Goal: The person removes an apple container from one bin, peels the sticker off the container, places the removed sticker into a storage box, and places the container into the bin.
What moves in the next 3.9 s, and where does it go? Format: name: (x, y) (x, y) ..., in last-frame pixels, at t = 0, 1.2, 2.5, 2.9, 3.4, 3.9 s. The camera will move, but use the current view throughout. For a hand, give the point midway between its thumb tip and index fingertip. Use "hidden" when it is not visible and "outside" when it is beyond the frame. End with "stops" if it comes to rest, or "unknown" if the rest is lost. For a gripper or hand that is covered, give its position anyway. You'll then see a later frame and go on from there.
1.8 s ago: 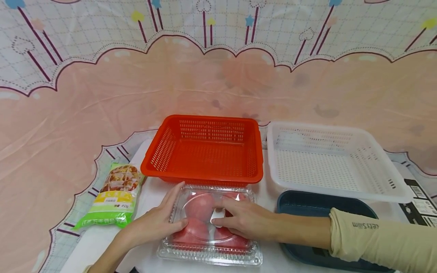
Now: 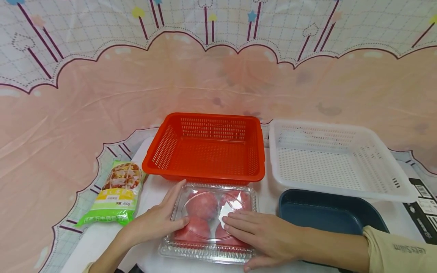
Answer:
white fruit label sticker: (227, 215) (253, 225) (309, 231) (309, 234) (308, 235) (306, 237)
right hand: (228, 247) (256, 246) (308, 222) (304, 226) (295, 234) (292, 237)

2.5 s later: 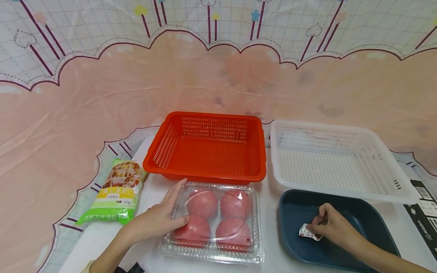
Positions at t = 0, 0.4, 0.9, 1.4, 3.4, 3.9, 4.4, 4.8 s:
right hand: (309, 222) (305, 226) (296, 235) (293, 238) unknown

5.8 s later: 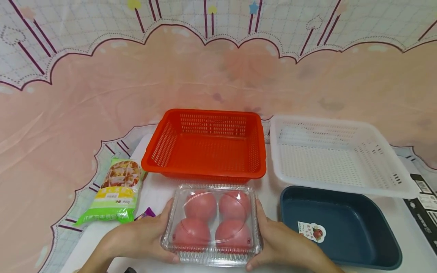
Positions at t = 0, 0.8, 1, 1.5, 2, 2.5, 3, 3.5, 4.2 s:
clear plastic container of apples: (212, 224) (229, 218) (235, 203) (229, 195) (226, 196) (224, 196) (223, 196) (222, 196) (220, 192)
left hand: (174, 225) (186, 213) (186, 205) (181, 198) (179, 199) (178, 197) stops
right hand: (243, 226) (265, 218) (274, 205) (266, 201) (264, 201) (263, 200) (262, 201) (260, 199) (257, 198)

